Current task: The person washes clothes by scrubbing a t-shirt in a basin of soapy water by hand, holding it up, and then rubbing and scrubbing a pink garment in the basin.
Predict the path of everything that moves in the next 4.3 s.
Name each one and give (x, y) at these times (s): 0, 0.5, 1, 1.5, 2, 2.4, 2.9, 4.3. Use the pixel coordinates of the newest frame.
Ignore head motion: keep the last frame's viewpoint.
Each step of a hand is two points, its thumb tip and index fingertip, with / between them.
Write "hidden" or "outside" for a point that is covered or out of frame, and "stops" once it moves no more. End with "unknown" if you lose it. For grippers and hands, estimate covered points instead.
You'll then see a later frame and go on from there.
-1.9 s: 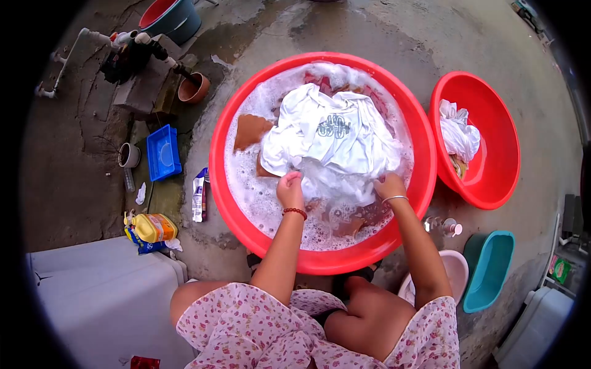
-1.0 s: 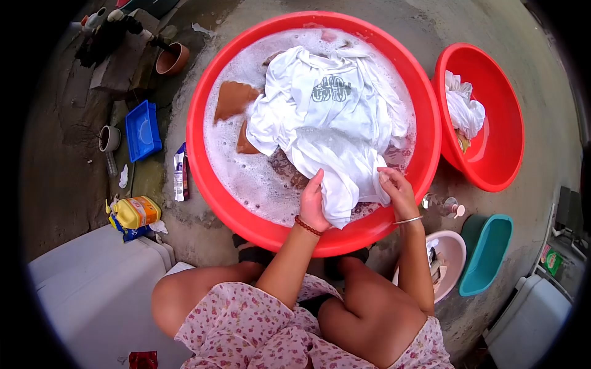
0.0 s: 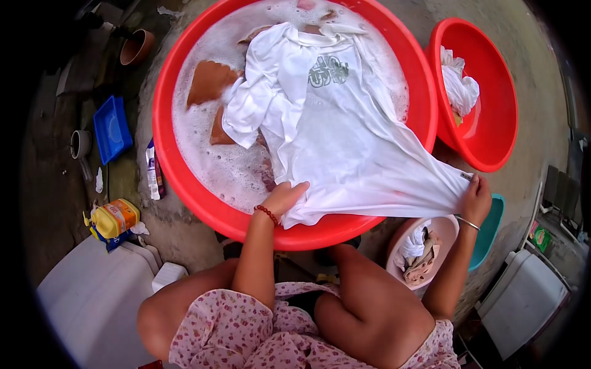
white t-shirt with grey print: (332, 129) (321, 108) (318, 134) (328, 136) (305, 134) (313, 136) (325, 138) (324, 123)
left hand: (307, 186)/(297, 190) (357, 214)/(376, 191) (314, 142)/(324, 140) (292, 118)/(323, 110) (248, 127)/(281, 112) (273, 147)/(303, 139) (314, 140)/(343, 138) (325, 154)/(344, 149)
right hand: (475, 175)/(474, 177) (362, 190)/(373, 175) (331, 258)/(328, 257) (347, 153)/(357, 128) (380, 131)/(375, 133) (343, 168)/(356, 139) (351, 162)/(342, 165) (326, 178)/(334, 178)

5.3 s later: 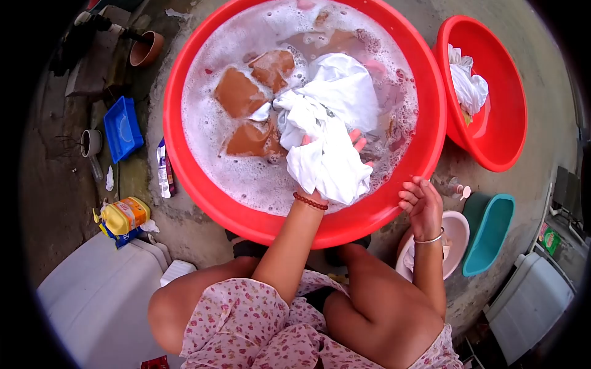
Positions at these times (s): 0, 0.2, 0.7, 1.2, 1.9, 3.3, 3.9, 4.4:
white t-shirt with grey print: (328, 127) (330, 129) (331, 130) (334, 128) (337, 128) (340, 129) (358, 120) (353, 118)
left hand: (300, 136)/(342, 123) (293, 141)/(344, 121) (319, 143)/(344, 127) (324, 142)/(343, 129) (355, 161)/(369, 143) (341, 152)/(354, 154) (366, 143)/(325, 95) (350, 150)/(358, 149)
right hand: (426, 181)/(416, 180) (467, 199)/(453, 193) (465, 191)/(458, 190) (461, 190)/(455, 189) (394, 139)/(378, 125) (343, 172)/(349, 177) (433, 128)/(415, 112) (394, 125)/(389, 119)

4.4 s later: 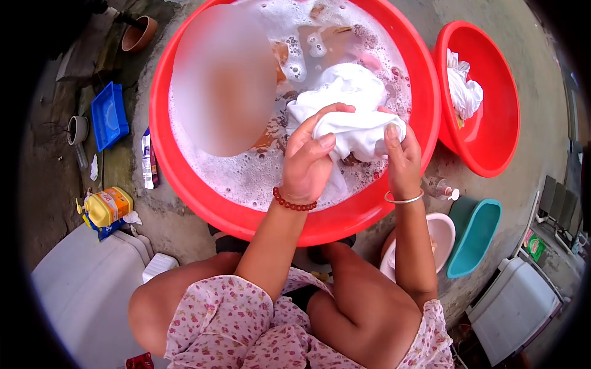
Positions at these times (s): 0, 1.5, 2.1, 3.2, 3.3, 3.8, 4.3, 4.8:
white t-shirt with grey print: (347, 115) (342, 134) (349, 130) (347, 132) (342, 133) (348, 130) (348, 132) (347, 127)
left hand: (344, 150)/(352, 149) (343, 155)/(355, 152) (309, 132)/(323, 122) (323, 146)/(334, 159) (341, 145)/(357, 147) (330, 148)/(343, 148) (369, 181)/(363, 181) (312, 134)/(327, 124)
right hand: (389, 126)/(384, 118) (352, 140)/(359, 154) (373, 147)/(370, 131) (314, 176)/(324, 183) (353, 130)/(359, 148) (339, 149)/(344, 161) (394, 110)/(378, 125) (370, 130)/(371, 112)

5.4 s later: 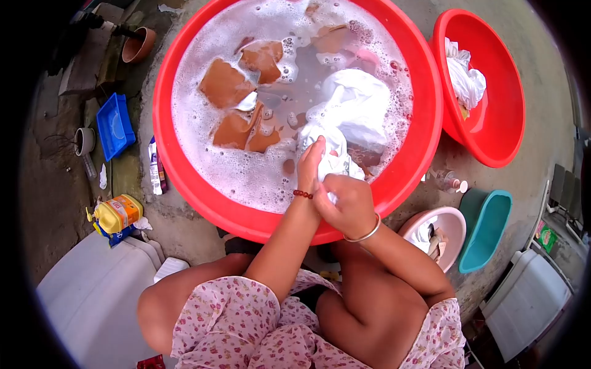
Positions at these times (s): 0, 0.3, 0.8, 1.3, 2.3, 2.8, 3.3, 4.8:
white t-shirt with grey print: (344, 125) (343, 127) (342, 121) (345, 121) (356, 122) (352, 125) (346, 130) (355, 124)
left hand: (320, 138)/(331, 148) (341, 145)/(356, 145) (328, 134)/(338, 134) (335, 157)/(343, 163) (334, 154)/(344, 154) (328, 152)/(337, 157) (342, 160)/(353, 159) (333, 130)/(339, 139)
right hand: (319, 186)/(330, 194) (362, 127)/(367, 138) (354, 148)/(364, 153) (326, 183)/(332, 182) (339, 163)/(346, 160) (318, 190)/(323, 186) (352, 142)/(357, 141) (343, 166)/(337, 147)

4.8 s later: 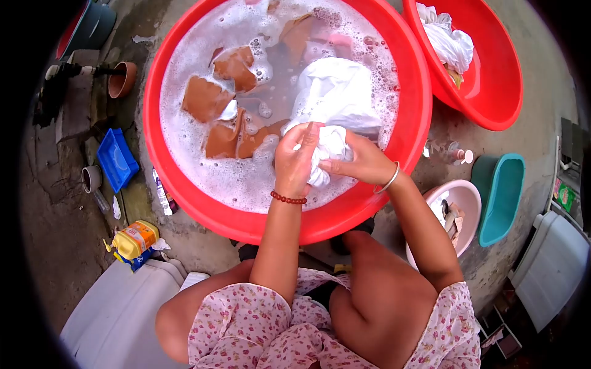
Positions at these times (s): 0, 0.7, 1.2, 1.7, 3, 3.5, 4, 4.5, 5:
white t-shirt with grey print: (332, 113) (325, 110) (330, 117) (332, 112) (330, 118) (326, 114) (328, 117) (338, 123) (328, 117)
left hand: (309, 124)/(321, 130) (319, 143)/(332, 146) (334, 148)/(349, 147) (310, 148)/(323, 140) (314, 129)/(303, 129) (287, 123)/(299, 118) (304, 133)/(315, 147) (312, 131)/(302, 143) (301, 122)/(321, 114)
right hand: (326, 159)/(320, 139) (311, 159)/(326, 162) (338, 133)/(348, 139) (298, 176)/(310, 176) (364, 127)/(359, 112) (327, 179)/(330, 157) (301, 197)/(311, 201) (385, 115)/(376, 128) (360, 134)/(356, 121)

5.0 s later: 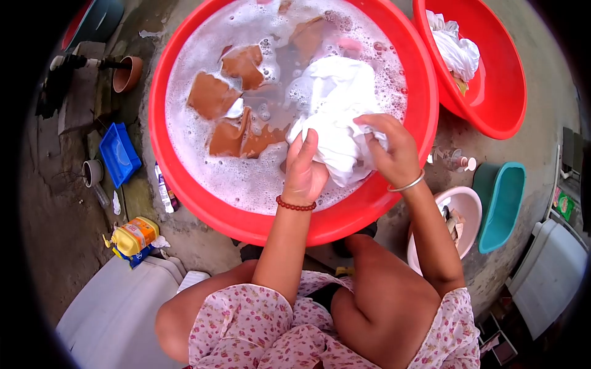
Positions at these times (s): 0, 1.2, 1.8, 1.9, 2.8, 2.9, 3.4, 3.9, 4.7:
left hand: (310, 124)/(329, 116) (331, 152)/(343, 161) (340, 155)/(357, 150) (335, 153)/(354, 151) (317, 159)/(335, 158) (336, 150)/(355, 144) (337, 150)/(355, 146) (329, 146)/(337, 159) (330, 144)/(331, 169)
right hand: (368, 138)/(364, 125) (310, 196)/(323, 203) (344, 130)/(352, 142) (340, 147)/(349, 157) (312, 191)/(323, 194) (337, 130)/(346, 142) (346, 136)/(356, 150) (318, 204)/(331, 213) (322, 180)/(336, 191)

